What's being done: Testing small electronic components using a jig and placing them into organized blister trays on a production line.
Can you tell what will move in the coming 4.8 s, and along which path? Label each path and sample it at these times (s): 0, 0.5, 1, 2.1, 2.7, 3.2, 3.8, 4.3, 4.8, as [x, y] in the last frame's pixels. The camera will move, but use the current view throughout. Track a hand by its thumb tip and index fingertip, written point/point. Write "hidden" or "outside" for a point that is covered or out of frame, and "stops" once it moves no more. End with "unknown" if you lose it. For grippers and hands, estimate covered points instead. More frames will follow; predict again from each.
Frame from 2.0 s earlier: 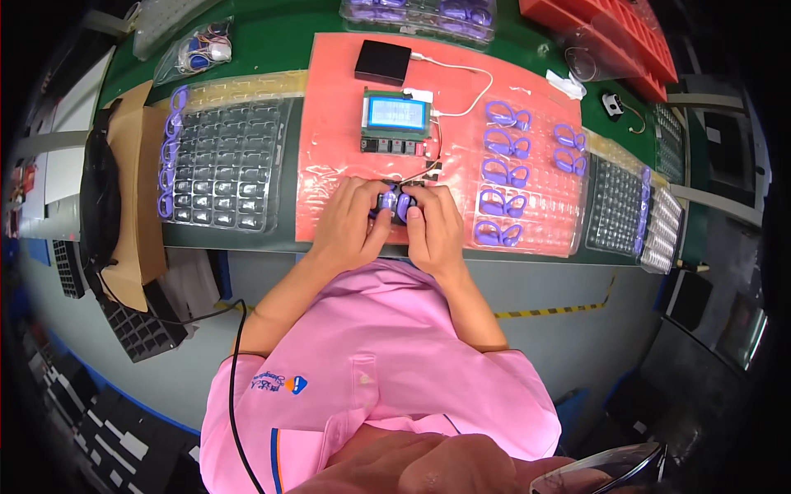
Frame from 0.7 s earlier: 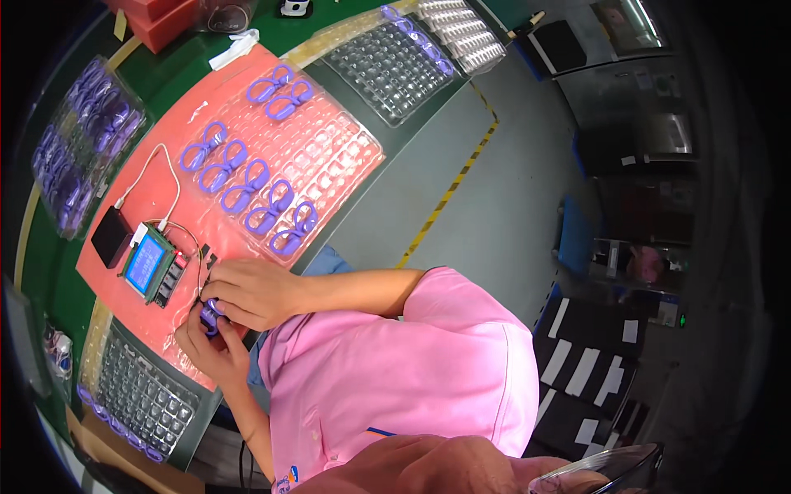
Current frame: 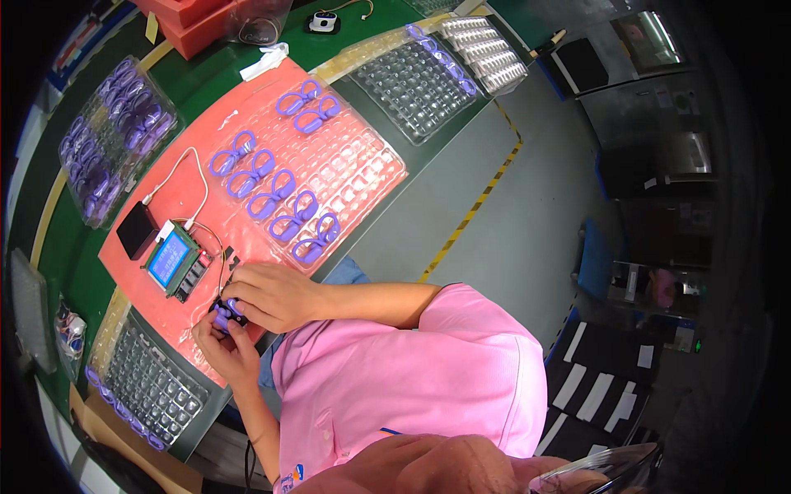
purple ear-hook earbud: [221, 319] [222, 319] [232, 317] [228, 312] [237, 314] [211, 303] [304, 167] hidden hidden
purple ear-hook earbud: [232, 306] [232, 309] [244, 308] [241, 304] [251, 297] [266, 234] [344, 129] [342, 126] [351, 128]
left hand: [228, 322]/[215, 312] [228, 318]/[211, 306] [246, 328]/[225, 314] [249, 322]/[225, 309] [249, 318]/[229, 304] [219, 310]/[205, 296] [307, 175]/[301, 157] [333, 159]/[330, 137] [344, 159]/[336, 140]
right hand: [240, 308]/[229, 297] [242, 307]/[229, 294] [251, 301]/[236, 292] [250, 299]/[235, 289] [249, 305]/[240, 289] [277, 236]/[268, 218] [355, 135]/[344, 125] [356, 133]/[345, 121] [362, 131]/[351, 120]

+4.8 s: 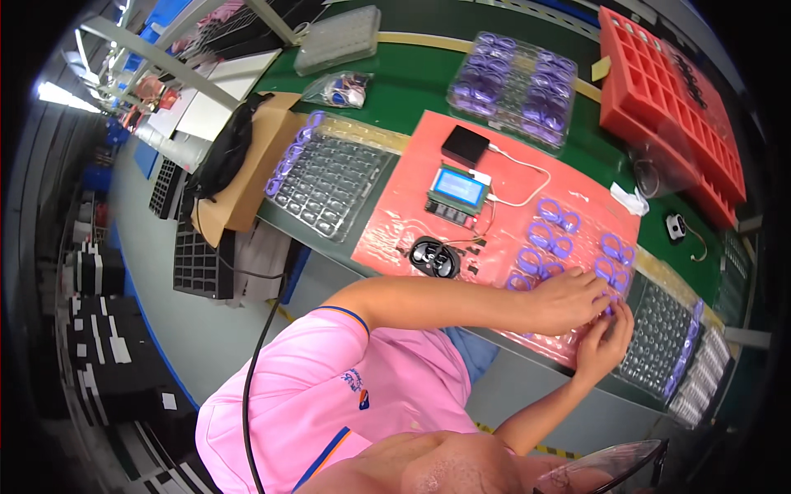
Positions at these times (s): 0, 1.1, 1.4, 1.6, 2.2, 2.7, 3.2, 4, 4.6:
purple ear-hook earbud: [273, 186] [273, 186] [273, 186] [277, 186] [278, 192] [292, 176] [314, 179] [410, 236] [429, 250]
purple ear-hook earbud: [669, 388] [669, 388] [669, 388] [669, 388] [669, 388] [669, 388] [670, 378] [543, 288] [451, 266]
left hand: [584, 313]/[597, 299] [315, 197]/[312, 195] [267, 193]/[268, 188] [271, 190]/[271, 182] [270, 192]/[272, 185] [281, 180]/[279, 171] [301, 180]/[299, 169] [400, 231]/[406, 224] [420, 250]/[426, 236]
right hand: [610, 317]/[616, 303] [625, 308]/[624, 305] [613, 298]/[611, 306] [613, 300]/[610, 308] [653, 312]/[654, 316] [706, 383]/[701, 385] [675, 381]/[679, 375] [551, 290]/[557, 281] [460, 268]/[462, 255]

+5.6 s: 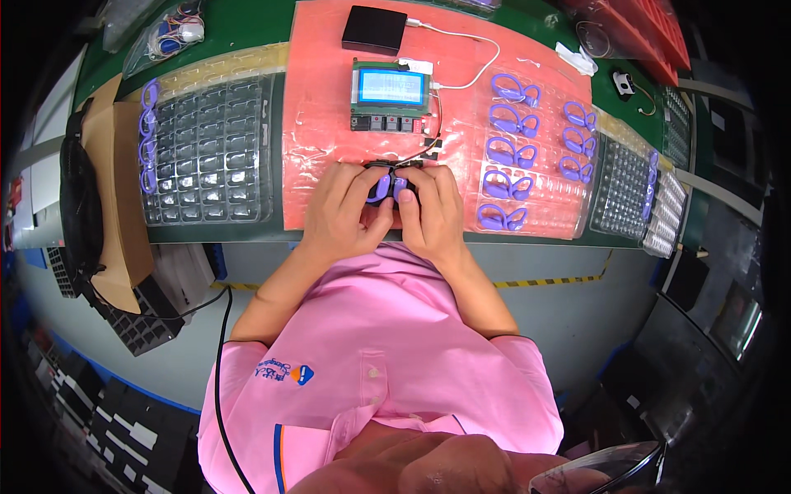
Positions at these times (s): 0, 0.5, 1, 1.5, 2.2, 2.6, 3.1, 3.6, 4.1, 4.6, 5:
purple ear-hook earbud: [381, 189] [381, 189] [381, 188] [366, 178] [521, 187] [562, 190] stops
purple ear-hook earbud: [400, 188] [400, 188] [399, 186] [409, 184] [578, 197] stops
purple ear-hook earbud: [646, 212] [646, 212] [646, 212] [646, 212] [646, 212] [646, 212] [646, 212] [646, 212] [645, 186] [660, 184] [601, 170]
left hand: [383, 199]/[381, 170] [383, 199]/[381, 171] [383, 198]/[382, 171] [366, 190]/[364, 170] [513, 197]/[529, 180] [554, 197]/[567, 187] [546, 205]/[564, 196] [294, 102]/[298, 83] [147, 187]/[140, 175] [149, 174]/[145, 163] [148, 174]/[143, 164]
right hand: [404, 190]/[403, 170] [404, 190]/[403, 170] [399, 190]/[402, 169] [401, 185]/[414, 170] [568, 200]/[574, 191] [565, 202]/[575, 192] [567, 206]/[576, 195] [654, 218]/[659, 212] [658, 211]/[663, 211] [668, 189]/[672, 182] [618, 170]/[623, 158]

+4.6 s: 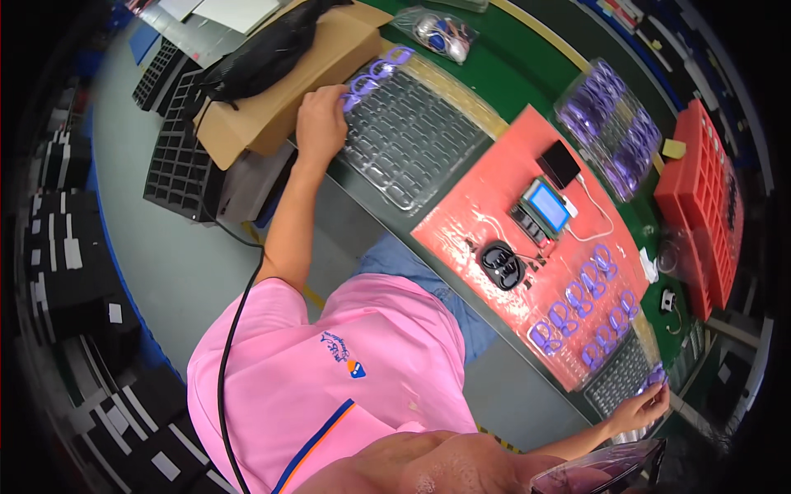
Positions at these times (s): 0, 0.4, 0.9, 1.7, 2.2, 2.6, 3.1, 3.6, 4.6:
purple ear-hook earbud: [350, 100] [359, 96] [466, 191] [495, 256] [492, 260] [489, 262] [490, 263] [490, 263] [475, 243]
purple ear-hook earbud: [656, 375] [630, 336] [573, 302] [512, 277] [506, 268] [503, 270] [502, 272] [503, 272] [527, 288]
left hand: [338, 99]/[343, 90] [353, 99]/[358, 90] [452, 182]/[460, 174] [488, 244]/[499, 239] [486, 265]/[504, 250] [485, 268]/[500, 252] [484, 269]/[500, 252] [485, 270]/[501, 252] [465, 247]/[484, 239]
right hand: [659, 386]/[664, 383] [636, 348]/[643, 341] [574, 311]/[583, 302] [521, 283]/[525, 270] [502, 272]/[514, 259] [498, 271]/[512, 260] [495, 274]/[510, 263] [495, 275]/[509, 264] [524, 295]/[539, 292]

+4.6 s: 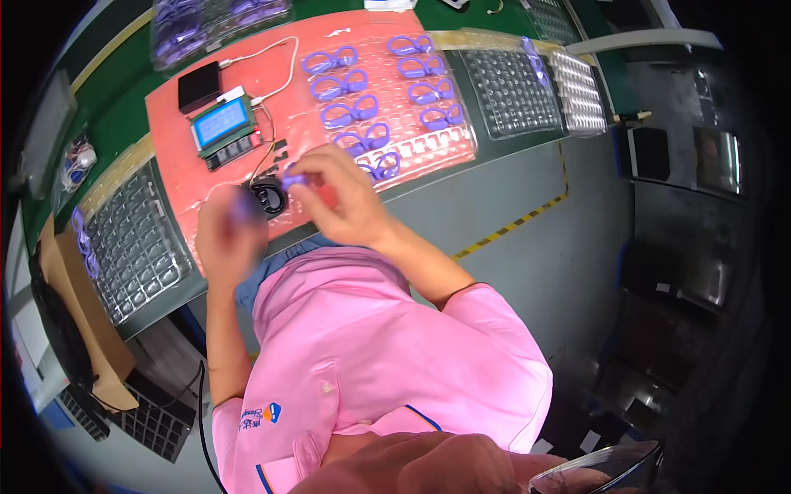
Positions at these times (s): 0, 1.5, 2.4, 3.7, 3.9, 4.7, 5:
purple ear-hook earbud: [421, 93] [421, 93] [421, 93] outside outside outside hidden
purple ear-hook earbud: [444, 89] [444, 89] [444, 89] outside outside outside hidden
purple ear-hook earbud: [431, 119] [431, 119] [431, 119] outside outside outside hidden
purple ear-hook earbud: [454, 114] [454, 114] [454, 114] outside outside outside hidden
purple ear-hook earbud: [242, 207] [437, 146] [433, 147] outside outside [252, 5] hidden
purple ear-hook earbud: [292, 180] [461, 139] [461, 139] outside outside outside hidden
clear blister tray with purple earbuds: [388, 109] [388, 109] [387, 113] outside outside outside outside
left hand: [241, 222]/[235, 202] [436, 162]/[444, 143] [193, 214]/[183, 208] [192, 235]/[181, 231] stops
right hand: [300, 186]/[301, 168] [469, 159]/[476, 133] [429, 174]/[459, 95] [289, 11]/outside [254, 4]/outside [302, 13]/outside [335, 70]/[336, 70]

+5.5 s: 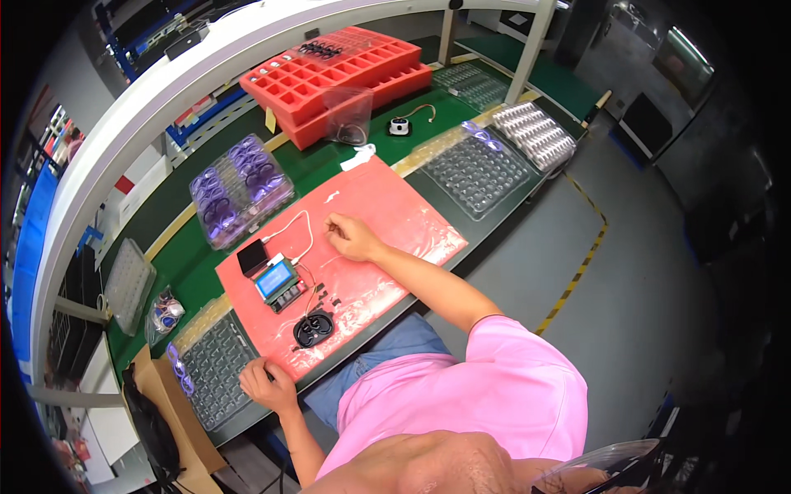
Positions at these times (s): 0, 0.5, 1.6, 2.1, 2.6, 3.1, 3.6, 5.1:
left hand: [264, 364]/[264, 360] [263, 362]/[263, 359] [273, 361]/[271, 359] [275, 361]/[273, 357] [276, 361]/[274, 358] [278, 361]/[275, 358] [263, 381]/[258, 378] [269, 384]/[262, 381]
right hand: [327, 232]/[327, 230] [324, 221]/[326, 219] [334, 213]/[337, 215] [342, 222]/[340, 212] [344, 224]/[341, 213] [352, 219]/[349, 212] [231, 207]/[223, 207] [146, 279]/[135, 262]

